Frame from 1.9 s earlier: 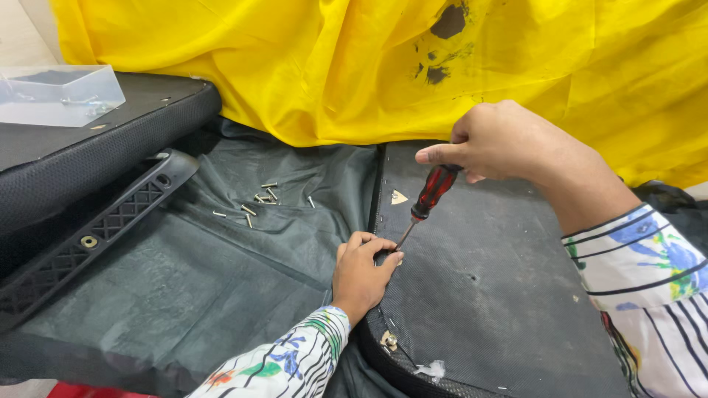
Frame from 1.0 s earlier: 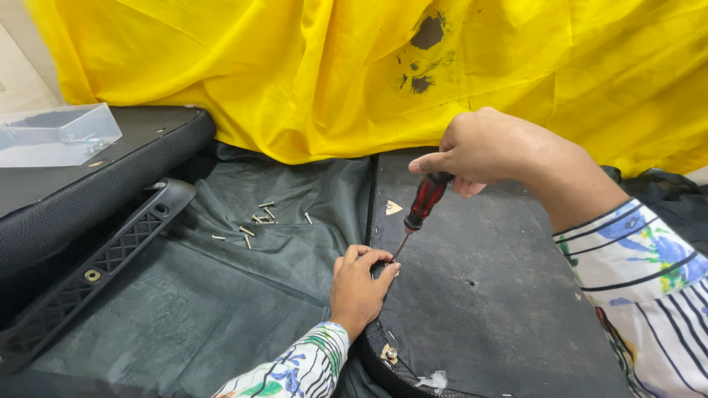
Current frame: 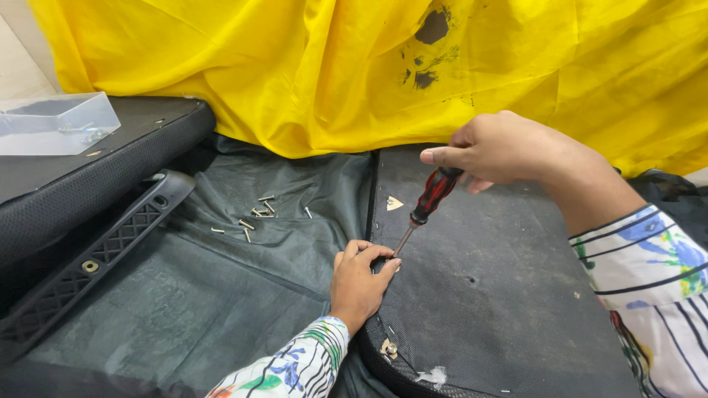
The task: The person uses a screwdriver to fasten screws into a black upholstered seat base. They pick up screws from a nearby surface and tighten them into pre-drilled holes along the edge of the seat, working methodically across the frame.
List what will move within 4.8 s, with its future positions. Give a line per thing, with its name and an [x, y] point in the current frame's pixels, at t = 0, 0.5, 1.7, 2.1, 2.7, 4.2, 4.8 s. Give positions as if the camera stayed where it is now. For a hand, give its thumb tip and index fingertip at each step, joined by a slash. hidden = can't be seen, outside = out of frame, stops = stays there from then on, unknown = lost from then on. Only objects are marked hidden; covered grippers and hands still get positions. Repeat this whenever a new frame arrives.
left hand: [398, 263]/[392, 256] [398, 264]/[393, 257] [399, 264]/[392, 257] [399, 265]/[393, 259] [399, 266]/[392, 259] [402, 265]/[390, 240] [401, 264]/[391, 240]
right hand: [431, 161]/[462, 172] [423, 174]/[442, 170] [434, 189]/[420, 161] [416, 176]/[444, 169] [436, 186]/[420, 159] [441, 180]/[416, 160] [445, 189]/[432, 169]

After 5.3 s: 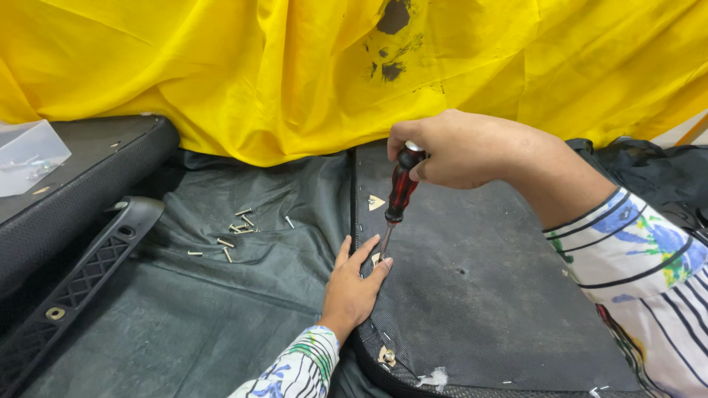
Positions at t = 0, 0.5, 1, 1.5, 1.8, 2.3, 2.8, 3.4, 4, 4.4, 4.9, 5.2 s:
left hand: [388, 261]/[376, 237] [391, 261]/[379, 236] [390, 260]/[377, 235] [390, 262]/[378, 236] [390, 262]/[379, 237] [387, 267]/[376, 259] [387, 268]/[377, 265] [387, 267]/[380, 265] [385, 267]/[380, 261] stops
right hand: [416, 178]/[399, 157] [404, 177]/[395, 157] [392, 185]/[389, 152] [402, 177]/[407, 152] [391, 169]/[436, 173] [399, 176]/[439, 174] [396, 168]/[407, 152] [403, 181]/[413, 156] [412, 162]/[394, 147] [392, 161]/[428, 168] [394, 172]/[438, 177] [415, 174]/[401, 155]

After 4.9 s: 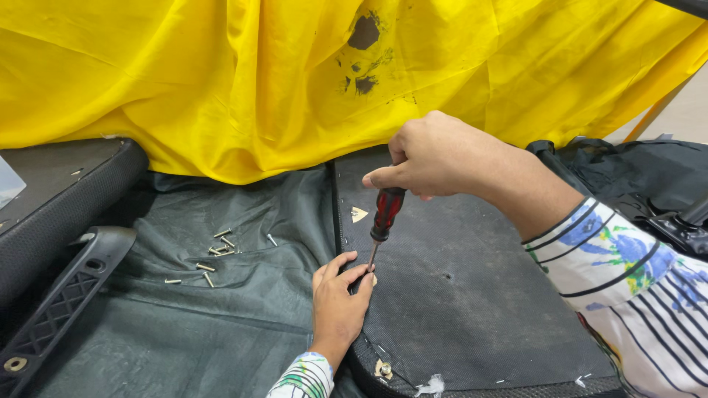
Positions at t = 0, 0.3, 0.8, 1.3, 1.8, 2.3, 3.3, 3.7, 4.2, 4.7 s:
right hand: [376, 184]/[419, 186] [397, 185]/[381, 166] [397, 187]/[372, 163] [386, 183]/[387, 156] [386, 187]/[414, 179] [378, 181]/[403, 168] [376, 184]/[420, 192] [380, 186]/[401, 176] [380, 196]/[379, 165] [372, 175]/[415, 175]

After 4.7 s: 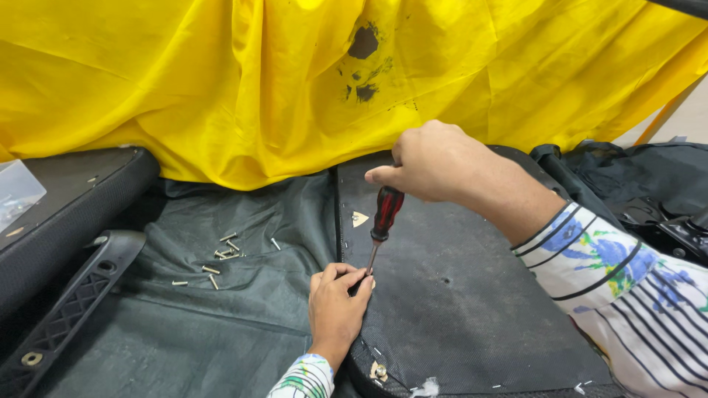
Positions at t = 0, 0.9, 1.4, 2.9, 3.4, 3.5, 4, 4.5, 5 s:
red and black screwdriver: [384, 221] [377, 221] [375, 222] [380, 221] [376, 223] [378, 221] [378, 219] [379, 223] [385, 183]
left hand: [371, 280]/[366, 271] [375, 280]/[370, 271] [375, 281]/[373, 272] [375, 279]/[372, 270] [374, 280]/[372, 271] [374, 280]/[372, 271] [375, 281]/[373, 271] [375, 279]/[372, 268] [327, 219]/[327, 213]
right hand: [371, 181]/[414, 181] [368, 189]/[397, 183] [377, 195]/[381, 178] [377, 188]/[401, 183] [360, 186]/[410, 194] [366, 197]/[392, 184] [353, 178]/[403, 193] [353, 199]/[381, 186] [391, 146]/[400, 159]

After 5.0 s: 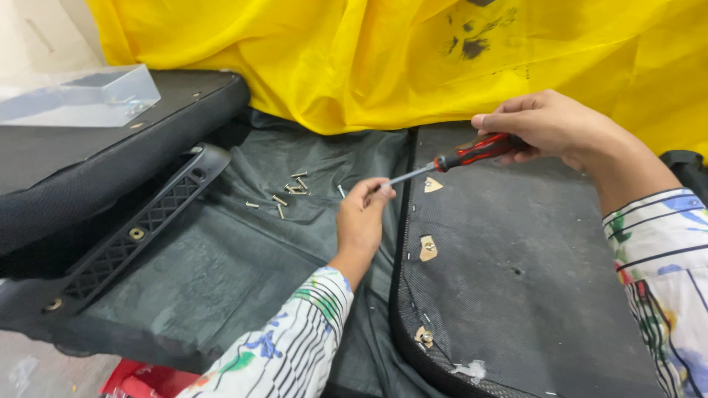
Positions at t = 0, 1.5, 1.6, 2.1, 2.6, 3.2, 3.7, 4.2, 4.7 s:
red and black screwdriver: [456, 159] [471, 190] [473, 190] [479, 186] [484, 179] [498, 208] [512, 215] [565, 214] [589, 214]
black upholstered seat base: [542, 260] [542, 260] [542, 260] [542, 260] [542, 260] [542, 260] [542, 260] [575, 239] [578, 242]
left hand: [387, 187]/[387, 181] [453, 190]/[437, 177] [455, 190]/[436, 179] [450, 178]/[446, 170] [456, 187]/[459, 183] [485, 232]/[484, 202] [491, 243]/[485, 211] [497, 244]/[484, 220] [540, 245]/[525, 213]
right hand: [472, 120]/[478, 137] [453, 189]/[456, 200] [454, 190]/[460, 200] [459, 178]/[461, 190] [461, 179]/[462, 180] [490, 211]/[496, 211] [495, 215]/[494, 221] [550, 217]/[551, 222] [576, 214]/[579, 216]

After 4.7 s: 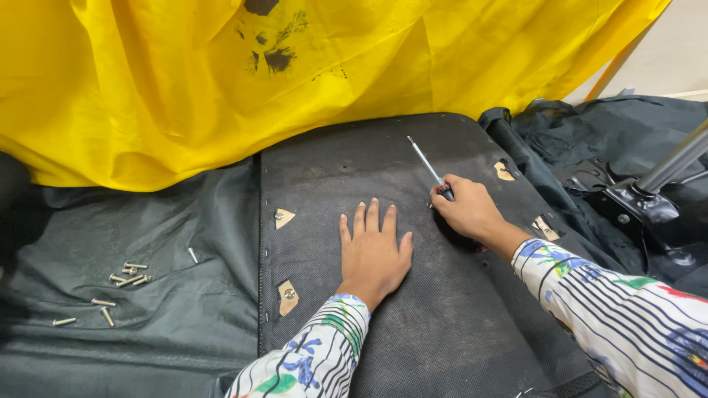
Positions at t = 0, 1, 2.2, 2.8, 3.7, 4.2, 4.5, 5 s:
red and black screwdriver: [446, 190] [488, 170] [506, 161] [512, 171] [554, 97] [551, 105] [550, 107] [547, 109]
black upholstered seat base: [409, 254] [421, 243] [453, 226] stops
left hand: [409, 236]/[390, 206] [407, 217]/[391, 195] [498, 173]/[482, 156] [494, 174]/[483, 172] [495, 172]/[491, 173] stops
right hand: [434, 194]/[439, 194] [472, 177]/[480, 171] [493, 172]/[500, 161] [504, 171]/[513, 162] [563, 77]/[591, 51] [564, 74]/[583, 48] [562, 75]/[582, 50] [558, 83]/[570, 51]

